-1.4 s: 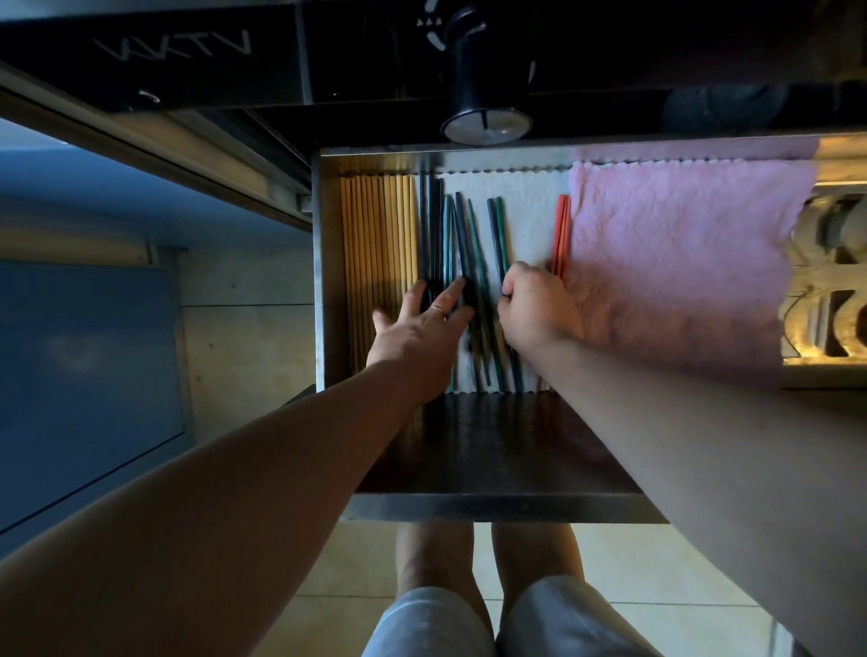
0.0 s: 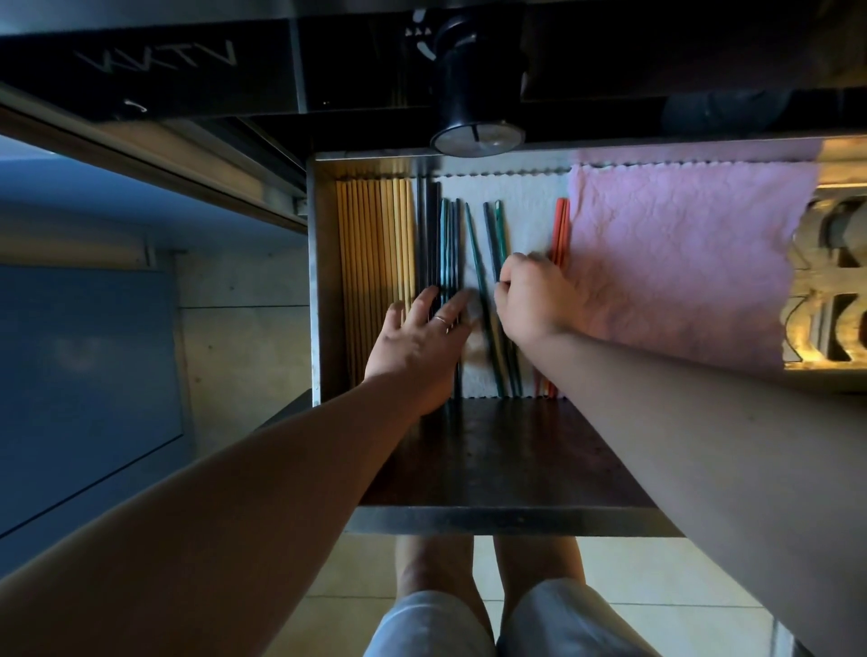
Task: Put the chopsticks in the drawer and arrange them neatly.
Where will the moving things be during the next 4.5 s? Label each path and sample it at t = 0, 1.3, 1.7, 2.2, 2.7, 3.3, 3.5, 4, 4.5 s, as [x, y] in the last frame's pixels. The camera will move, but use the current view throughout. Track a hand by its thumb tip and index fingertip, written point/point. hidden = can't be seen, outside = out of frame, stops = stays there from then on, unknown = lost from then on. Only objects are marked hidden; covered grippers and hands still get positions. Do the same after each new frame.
green chopstick: [508, 298] [519, 297] [516, 297] [484, 300] [482, 298] stops
dark blue chopstick: [499, 298] [465, 296] [464, 297] [464, 297] [464, 297] hidden hidden hidden hidden
left hand: [438, 354]/[478, 299] [440, 350]/[475, 292] [440, 349]/[475, 288] [439, 347]/[468, 280] [443, 350]/[471, 285] [458, 360]/[479, 287] [480, 342]/[500, 294] [555, 322]/[533, 329] [554, 323]/[535, 330]
right hand: [504, 277]/[507, 275] [503, 284]/[509, 263] [509, 268]/[527, 243] [485, 289]/[490, 287] [496, 297]/[498, 307] [513, 303]/[499, 309] [563, 299]/[554, 295] [562, 313]/[552, 313] [574, 306]/[560, 307]

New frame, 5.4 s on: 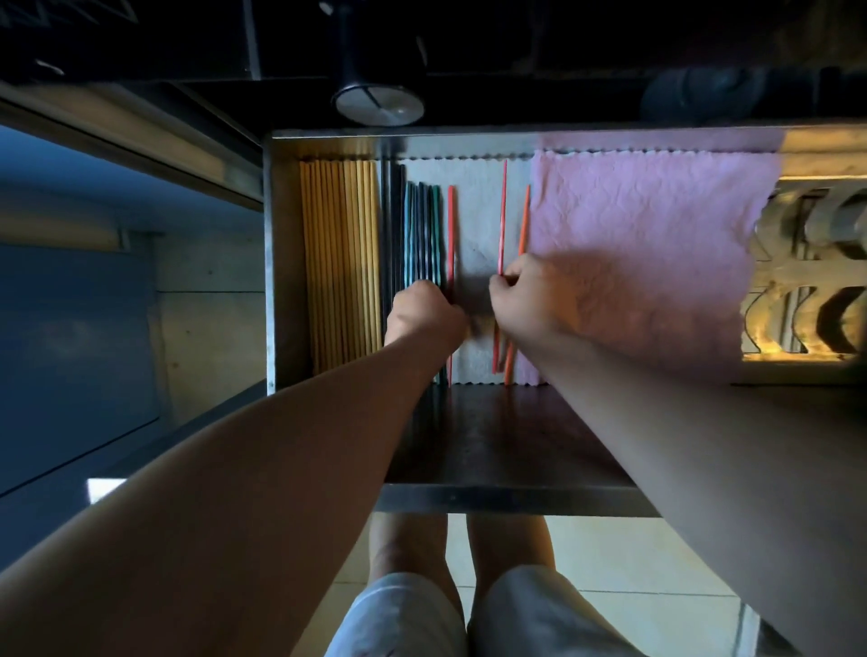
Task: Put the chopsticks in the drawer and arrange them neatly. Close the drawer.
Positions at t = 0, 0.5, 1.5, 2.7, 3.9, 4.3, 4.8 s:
stainless steel drawer: [569, 318] [569, 318] [569, 318] [569, 318] [569, 318] [639, 271] [643, 210]
red chopstick: [500, 267] [458, 273] [450, 273] [452, 282] [452, 282] [452, 282] hidden
orange-red chopstick: [518, 284] [518, 284] [518, 283] [458, 286] [458, 286] [458, 286] hidden
left hand: [446, 310]/[443, 317] [440, 306]/[423, 316] [417, 319]/[456, 259] [415, 364]/[431, 295] [530, 588]/[529, 557] [540, 577]/[538, 541] [579, 416]/[570, 376]
right hand: [499, 274]/[502, 279] [481, 284]/[477, 297] [517, 273]/[529, 273] [489, 307]/[479, 311] [783, 598]/[753, 597] [791, 552]/[764, 558] [830, 374]/[801, 383]

